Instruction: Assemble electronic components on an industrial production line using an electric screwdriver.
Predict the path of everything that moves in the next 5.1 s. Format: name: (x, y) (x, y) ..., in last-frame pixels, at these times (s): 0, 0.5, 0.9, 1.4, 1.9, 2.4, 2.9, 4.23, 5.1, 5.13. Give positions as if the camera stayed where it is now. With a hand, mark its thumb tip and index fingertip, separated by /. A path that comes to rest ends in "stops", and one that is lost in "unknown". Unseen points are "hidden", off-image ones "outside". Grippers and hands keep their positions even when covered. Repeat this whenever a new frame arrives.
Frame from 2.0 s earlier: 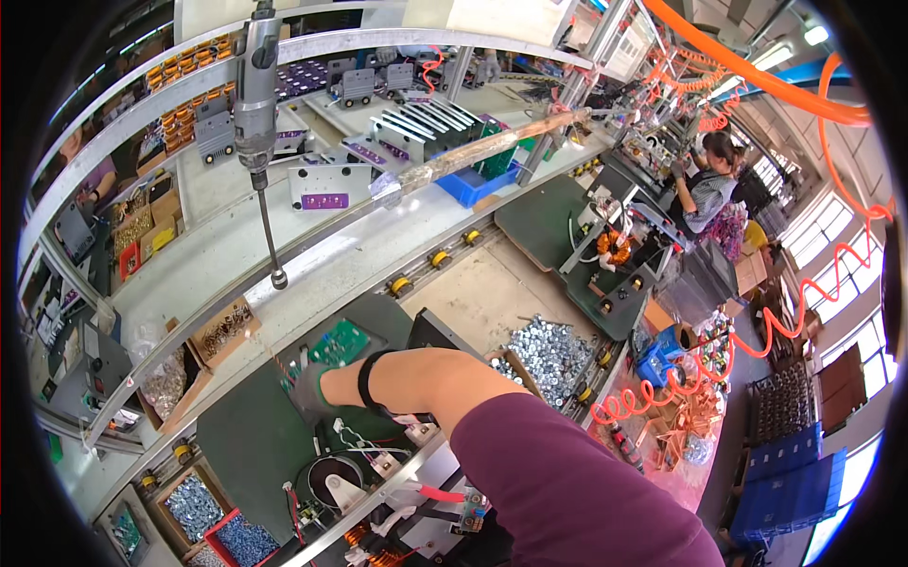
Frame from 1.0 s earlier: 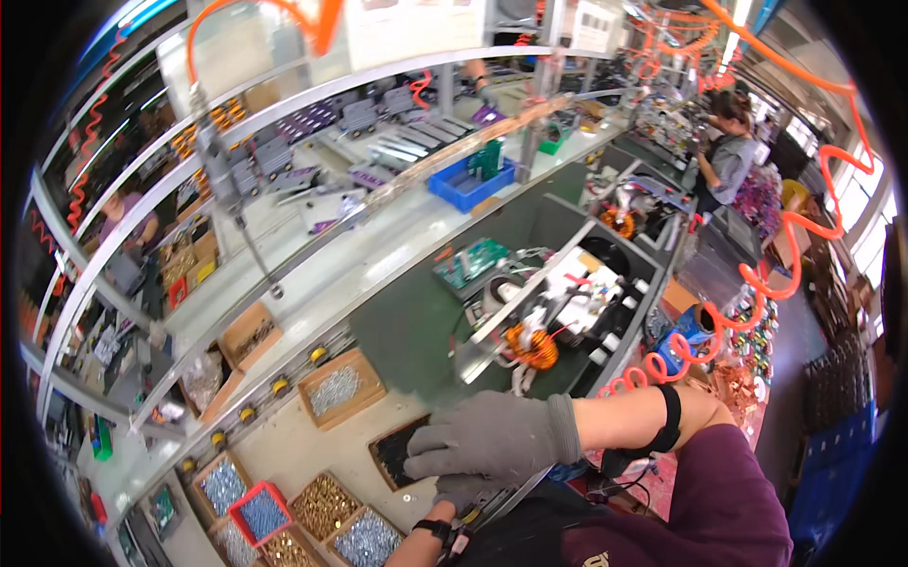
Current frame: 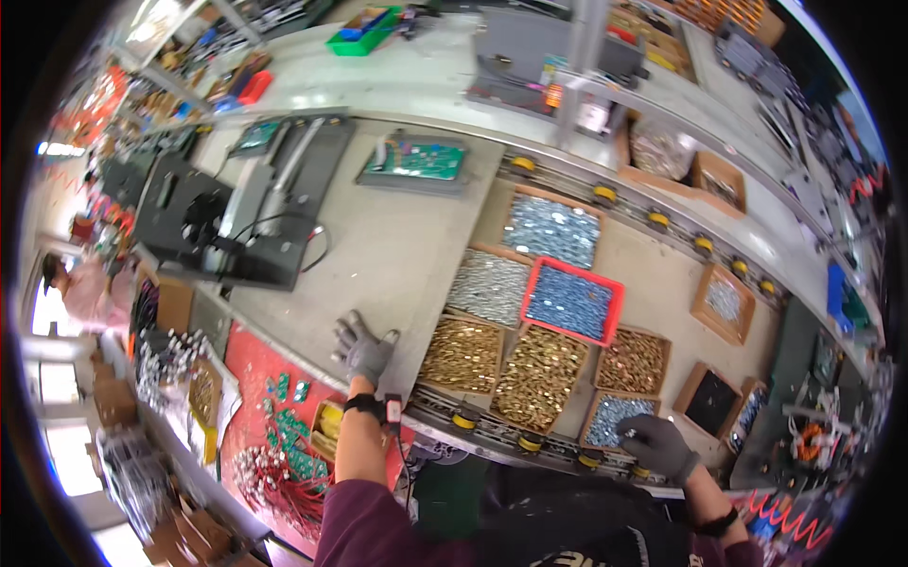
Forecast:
beige pallet board: (355, 255) (487, 284) (577, 316) (618, 340) (664, 340) stops
gray metal chassis with fan: (248, 210) (385, 246) (586, 334) (593, 369) (730, 444) (724, 421) (717, 398) (762, 343) (743, 398) (743, 398)
long red brush: hidden hidden hidden hidden hidden hidden hidden (763, 563) (732, 451) (726, 441)
left hand: (395, 335)/(351, 314) (508, 380)/(454, 358) (593, 431)/(568, 400) (545, 455)/(536, 442) (546, 446)/(574, 440) (656, 416)/(661, 400) (585, 386)/(591, 339) (726, 415)/(724, 383) (612, 389)/(588, 358) (614, 389)/(591, 358)
right hand: (625, 445)/(623, 430) (694, 432)/(693, 428) (735, 424)/(737, 418) (740, 417)/(747, 407) (696, 483)/(687, 453) (730, 472)/(738, 455) (724, 503)/(732, 487) outside (724, 436)/(717, 427) (716, 423)/(709, 415)

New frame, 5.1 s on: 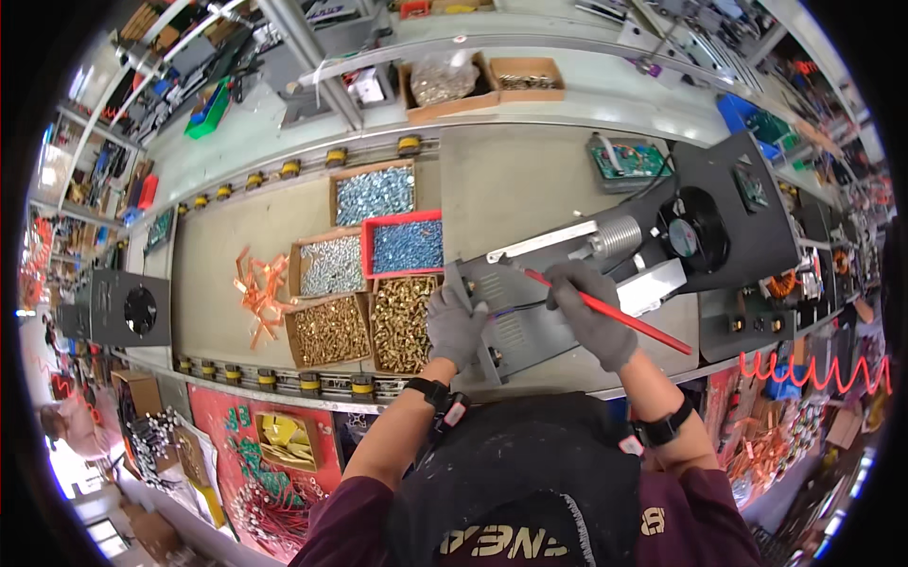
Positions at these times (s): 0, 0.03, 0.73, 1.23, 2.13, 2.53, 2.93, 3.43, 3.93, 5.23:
gray metal chassis with fan: (631, 255) (630, 255) (628, 261) (615, 268) stops
long red brush: (603, 308) (590, 299) (547, 326) (769, 456) (820, 415) (806, 409) hidden hidden hidden hidden
left hand: (481, 308)/(445, 289) (482, 307)/(447, 288) (484, 304)/(450, 284) (482, 300)/(457, 270) (518, 368)/(490, 353) (442, 377)/(412, 365) (486, 401)/(454, 385) (341, 338)/(326, 336) (286, 284)/(282, 284) (461, 267)/(466, 272)
right hand: (574, 293)/(563, 287) (558, 283)/(549, 280) (523, 297)/(517, 288) (737, 426)/(736, 415) (819, 412)/(821, 410) (808, 410)/(809, 406) (788, 416)/(790, 410) (742, 372)/(738, 353) (647, 309)/(645, 300) (479, 294)/(478, 278)

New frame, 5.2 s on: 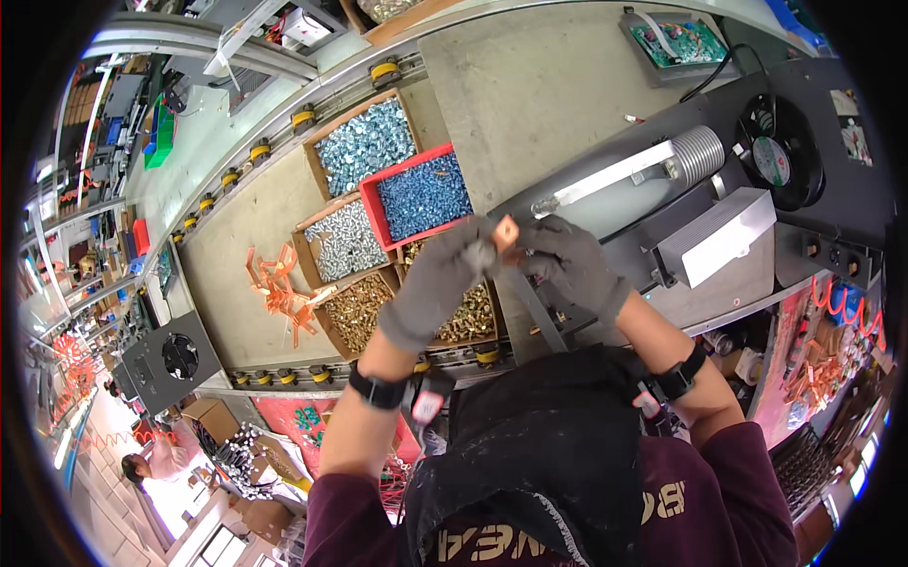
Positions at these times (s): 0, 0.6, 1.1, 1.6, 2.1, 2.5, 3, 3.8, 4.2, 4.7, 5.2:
beige pallet board: (610, 177) (610, 177) (610, 177) (610, 177) (610, 177) (610, 177) (610, 177) (601, 184) (622, 167) (638, 174) (638, 174)
gray metal chassis with fan: (681, 198) (681, 198) (681, 198) (681, 198) (681, 198) (681, 198) (681, 198) (678, 211) (698, 201) (714, 197) (711, 198)
bent copper strip: (505, 238) (516, 171) (504, 158) (521, 166) (499, 176) (482, 184) (485, 181) (448, 251) stops
left hand: (493, 247)/(501, 245) (521, 186)/(526, 190) (502, 171)/(513, 175) (521, 177)/(527, 179) (499, 194)/(499, 187) (484, 194)/(494, 187) (502, 187)/(513, 185) (510, 314)/(507, 293) (523, 304)/(522, 284) (544, 282)/(529, 251) (521, 254)/(519, 245)
right hand: (524, 263)/(518, 239) (531, 227)/(524, 218) (536, 222)/(531, 219) (534, 230)/(529, 223) (530, 240)/(525, 237) (522, 234)/(520, 230) (529, 235)/(530, 239) (526, 292)/(524, 237) (554, 281)/(547, 231) (579, 271)/(577, 223) (573, 275)/(574, 231)

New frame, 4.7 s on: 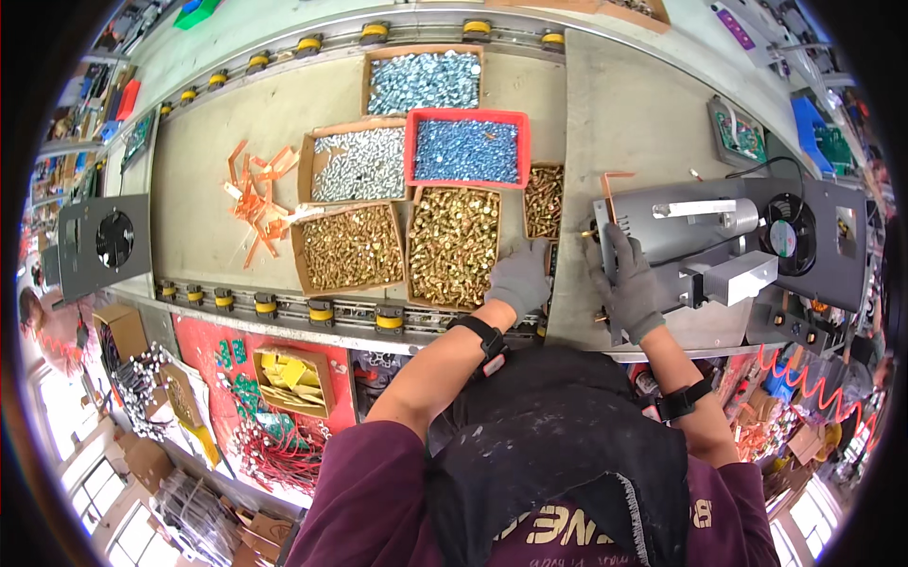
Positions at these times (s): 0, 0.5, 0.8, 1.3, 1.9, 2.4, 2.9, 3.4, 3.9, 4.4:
bent copper strip: (606, 181) (606, 181) (606, 181) (634, 166) (716, 217) (734, 246) (731, 241) (721, 239) (715, 243) (728, 241)
left hand: (548, 276)/(543, 243) (537, 243)/(538, 233) (542, 199)/(541, 192) (536, 201)/(533, 195) (623, 225)/(633, 227) (631, 273)/(634, 269) (637, 269)/(641, 265) (634, 248)/(638, 239) (620, 234)/(627, 227) (638, 258)/(643, 244)
right hand: (598, 272)/(615, 226) (599, 271)/(614, 231) (602, 273)/(613, 239) (607, 207)/(609, 201) (633, 257)/(633, 237) (674, 258)/(679, 252) (668, 254)/(673, 251) (659, 248)/(659, 239) stops

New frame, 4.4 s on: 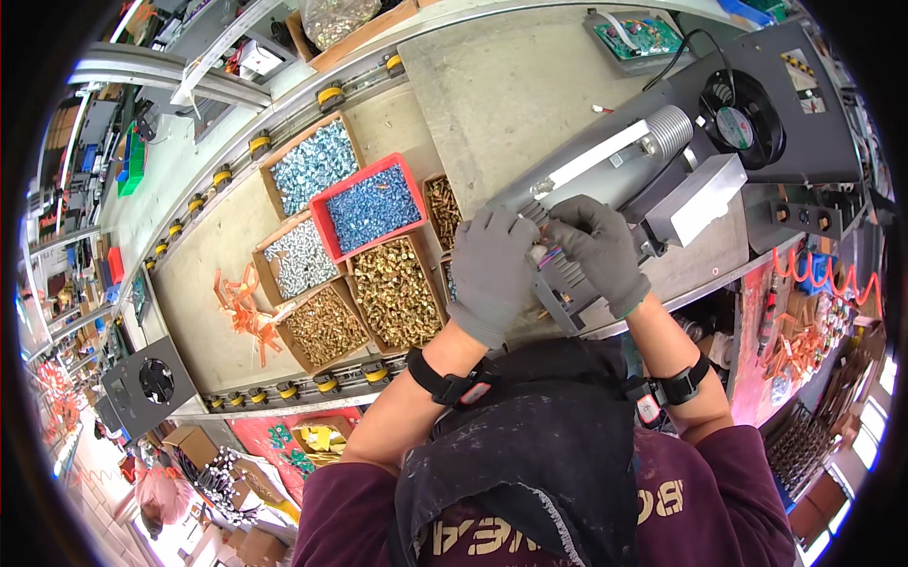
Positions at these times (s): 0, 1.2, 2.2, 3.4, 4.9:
bent copper strip: (542, 230) (538, 194) (532, 193) (533, 201) (525, 200)
red pneumatic screwdriver: (766, 315) (766, 315) (766, 315) hidden (823, 283)
left hand: (538, 248)/(532, 235) (525, 205)/(515, 206) (529, 205)/(508, 198) (543, 199)/(535, 212) (529, 223)/(516, 198)
right hand: (553, 229)/(553, 222) (562, 166)/(556, 186) (547, 178)/(547, 191) (552, 182)/(556, 197) (844, 288)/(829, 239)

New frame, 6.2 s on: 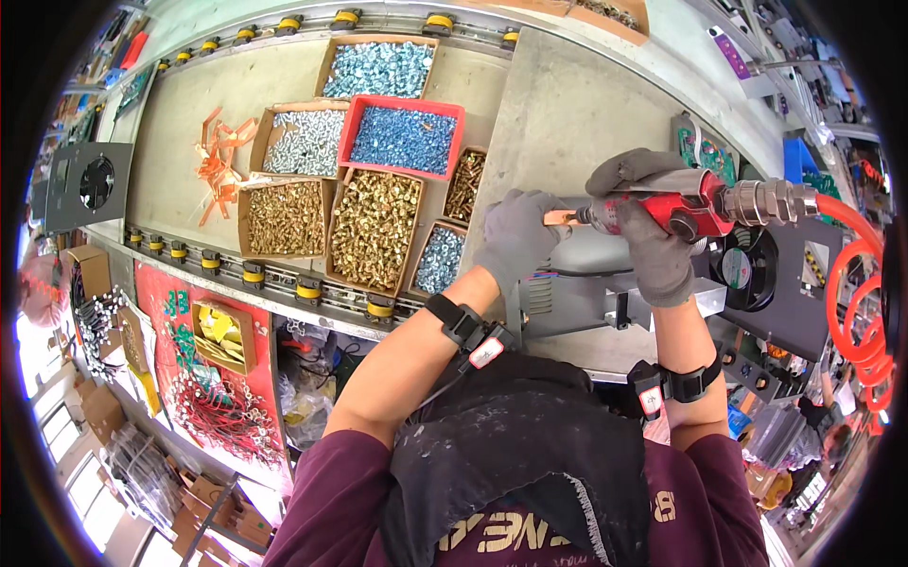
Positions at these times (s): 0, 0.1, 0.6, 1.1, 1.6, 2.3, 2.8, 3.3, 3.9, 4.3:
red pneumatic screwdriver: (674, 208) (674, 210) (676, 214) (676, 207) (674, 204) (678, 197) (665, 188) (655, 192) (685, 218) (694, 226)
left hand: (558, 228)/(557, 207) (527, 216)/(522, 195) (444, 273)/(446, 266) (428, 269)/(434, 269) (431, 272)/(437, 262) (566, 234)/(569, 225) (553, 228)/(551, 218) (552, 233)/(549, 220) (563, 238)/(568, 220) (566, 227)/(566, 215)
right hand: (613, 201)/(627, 170) (612, 201)/(626, 169) (633, 205)/(641, 174) (642, 198)/(646, 160) (641, 201)/(639, 166) (629, 198)/(641, 161) (607, 197)/(603, 155) (597, 200)/(602, 172) (638, 217)/(635, 176) (655, 222)/(655, 177)

